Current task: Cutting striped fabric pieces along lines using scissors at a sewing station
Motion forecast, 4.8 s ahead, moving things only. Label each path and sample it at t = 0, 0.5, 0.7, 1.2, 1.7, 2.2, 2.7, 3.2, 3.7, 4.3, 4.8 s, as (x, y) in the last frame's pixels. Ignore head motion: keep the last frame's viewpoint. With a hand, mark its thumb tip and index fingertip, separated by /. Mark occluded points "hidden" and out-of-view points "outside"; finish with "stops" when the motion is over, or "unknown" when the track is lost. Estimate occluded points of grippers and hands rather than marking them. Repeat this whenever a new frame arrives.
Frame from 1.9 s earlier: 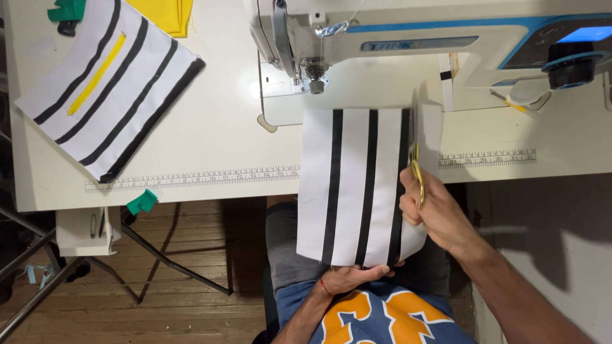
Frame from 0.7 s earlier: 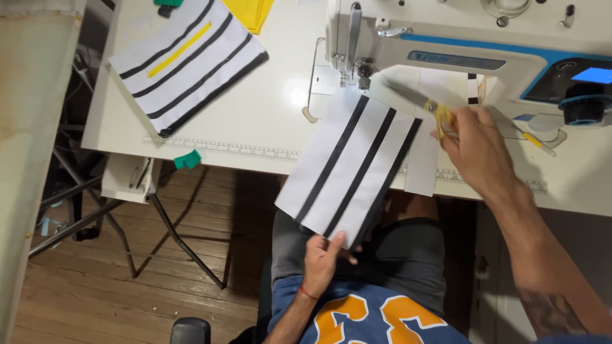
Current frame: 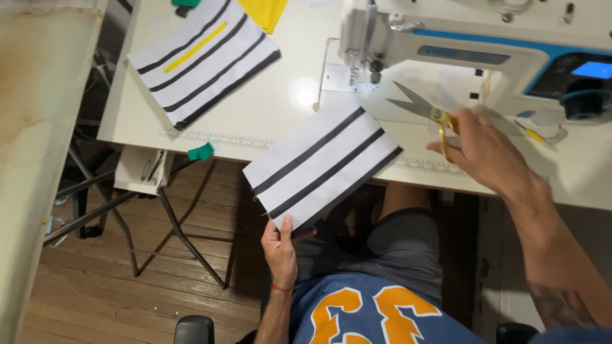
white fabric panel with three black stripes: (322, 167) (319, 146) (311, 136) (311, 136) (303, 142) (304, 153) stops
gold-handled scissors: (436, 115) (450, 97) (443, 98) (431, 104) stops
striped fabric panel with yellow zipper: (204, 59) (204, 59) (204, 59) (204, 59) (204, 59) (204, 59) (204, 59) (204, 59) (204, 59) (204, 59) (175, 77)
short green webbing piece: (201, 152) (201, 152) (201, 152) (210, 144) (218, 128) (163, 44) (197, 36) stops
short green webbing piece: hidden hidden hidden hidden hidden hidden hidden hidden outside (172, 34) (175, 35)
long green webbing strap: (185, 3) (185, 3) (185, 3) (185, 3) (185, 3) (185, 3) (185, 3) outside outside stops
left hand: (287, 217)/(289, 204) (262, 186)/(259, 181) (239, 165)/(229, 166) (200, 144)/(193, 134) (214, 128)/(205, 124) (148, 39)/(142, 34) outside outside outside (176, 33)/(180, 28) (228, 60)/(220, 50)
right hand: (430, 148)/(451, 129) (461, 122)/(463, 111) (450, 110)/(460, 118) (329, 180)/(319, 150) (301, 149)/(306, 128) (250, 89)/(250, 60) (244, 116)/(248, 99) (243, 111)/(248, 99) (243, 112)/(249, 101) (244, 109)/(245, 97) (247, 122)/(234, 106)

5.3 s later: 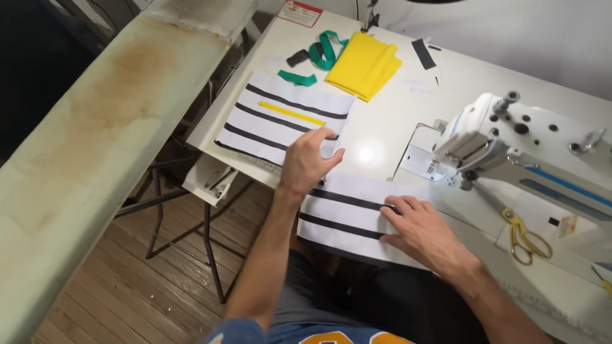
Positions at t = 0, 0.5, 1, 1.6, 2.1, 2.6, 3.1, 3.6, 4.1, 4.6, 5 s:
white fabric panel with three black stripes: (368, 220) (384, 245) (396, 257) (396, 256) (411, 257) (416, 254) (419, 249) (417, 240) stops
gold-handled scissors: (511, 218) (511, 218) (511, 218) (511, 218) (511, 218) (511, 218) (511, 218) (506, 227) (509, 246) (345, 257) (344, 223)
left hand: (342, 153)/(333, 143) (331, 233)/(318, 215) (344, 248)/(331, 217) (348, 238)/(348, 234) (349, 230)/(351, 225) (344, 215)/(343, 210) (340, 204)/(340, 199) (344, 199)/(346, 194) (344, 200)/(339, 198) (344, 197)/(341, 195) (340, 205)/(337, 203)
right hand: (382, 241)/(383, 216) (419, 283)/(417, 262) (438, 263)/(457, 221) (450, 257)/(466, 244) (479, 246)/(490, 241) (491, 244)/(502, 241) (492, 241)/(505, 239) (518, 256)/(523, 236) (517, 274)/(538, 247) (369, 278)/(343, 296) (352, 243)/(345, 257)

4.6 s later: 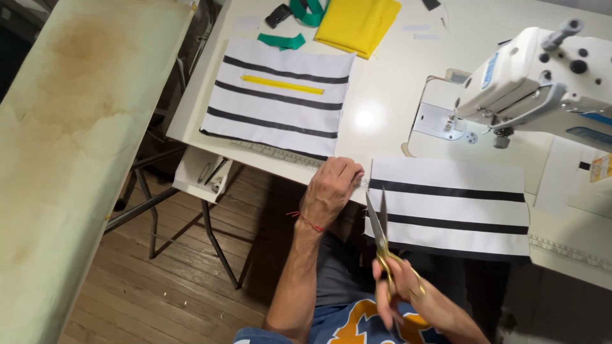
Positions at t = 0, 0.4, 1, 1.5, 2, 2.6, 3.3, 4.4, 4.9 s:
white fabric panel with three black stripes: (447, 208) (447, 208) (447, 208) (455, 207) (460, 206) (446, 183) (451, 179) (436, 181) (444, 174)
gold-handled scissors: (382, 247) (375, 208) (522, 276) outside outside stops
left hand: (362, 174)/(358, 173) (358, 183)/(354, 182) (319, 211)/(314, 205) (387, 224)/(381, 187) (409, 223)/(418, 189) (392, 196)/(404, 132) (364, 147)/(373, 99) (384, 160)/(391, 117) (383, 154)/(381, 156)
right hand: (407, 261)/(377, 282) (379, 224)/(371, 239) (516, 306)/(488, 294) (568, 279)/(591, 264) (543, 246)/(548, 214) (503, 211)/(518, 152) outside/(567, 146) (491, 208)/(521, 140) (511, 191)/(514, 174)

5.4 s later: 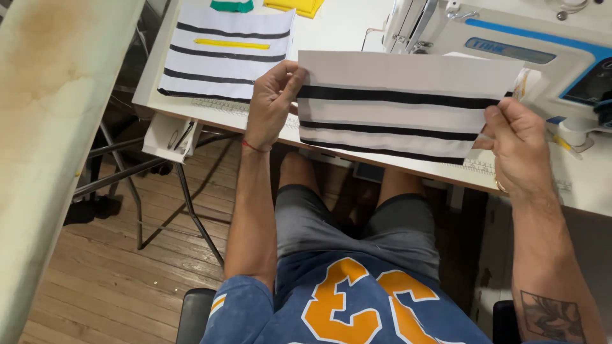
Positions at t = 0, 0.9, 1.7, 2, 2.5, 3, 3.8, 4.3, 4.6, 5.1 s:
white fabric panel with three black stripes: (400, 107) (404, 153) (343, 146) (341, 145) (340, 145) (351, 150) (348, 153) (344, 161) (344, 165) (354, 150)
gold-handled scissors: hidden hidden (495, 136) (499, 142) (497, 165) (411, 215) (408, 209) (407, 212) (406, 216) (412, 201)
left hand: (303, 71)/(309, 80) (330, 141)/(327, 123) (362, 186)/(361, 185) (382, 179)/(391, 204) (389, 181)/(389, 209) (401, 187)/(399, 213) (399, 191)/(399, 211) (396, 197)/(401, 195) (389, 195)/(385, 213) (396, 178)/(393, 200)
right hand: (488, 108)/(493, 124) (453, 134)/(449, 136) (483, 160)/(485, 149) (504, 171)/(507, 149) (485, 188)/(508, 175) (411, 240)/(398, 256) (398, 237)/(396, 254) (395, 237)/(394, 252) (392, 243)/(394, 256) (397, 228)/(396, 241)

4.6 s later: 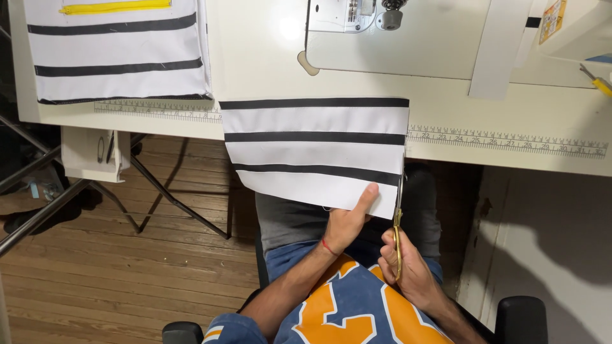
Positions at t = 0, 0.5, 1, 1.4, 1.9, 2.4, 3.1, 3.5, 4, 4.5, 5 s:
white fabric panel with three black stripes: (317, 155) (325, 141) (316, 143) (320, 147) (319, 153) (316, 159) (311, 164) (308, 162) (349, 165) (335, 127) (338, 97)
gold-handled scissors: (398, 218) (403, 204) (397, 207) (400, 200) (399, 195) (400, 187) (400, 170) (402, 159) (507, 161) (462, 143) (563, 124)
left hand: (376, 189)/(374, 208) (383, 174)/(381, 200) (373, 177)/(374, 195) (374, 184)/(376, 199) (371, 190)/(377, 194) (369, 197)/(376, 192) (364, 198)/(369, 205) (361, 197)/(366, 203) (377, 224)/(377, 213) (256, 117)/(245, 117) (316, 129)/(323, 105)
right hand: (384, 244)/(388, 251) (388, 228)/(389, 238) (388, 234)/(386, 245) (388, 223)/(371, 218) (386, 218)/(370, 218) (383, 212)/(368, 213) (386, 194)/(373, 196) (388, 186)/(391, 200) (464, 187)/(469, 190) (440, 178)/(461, 161) (539, 165)/(565, 138)

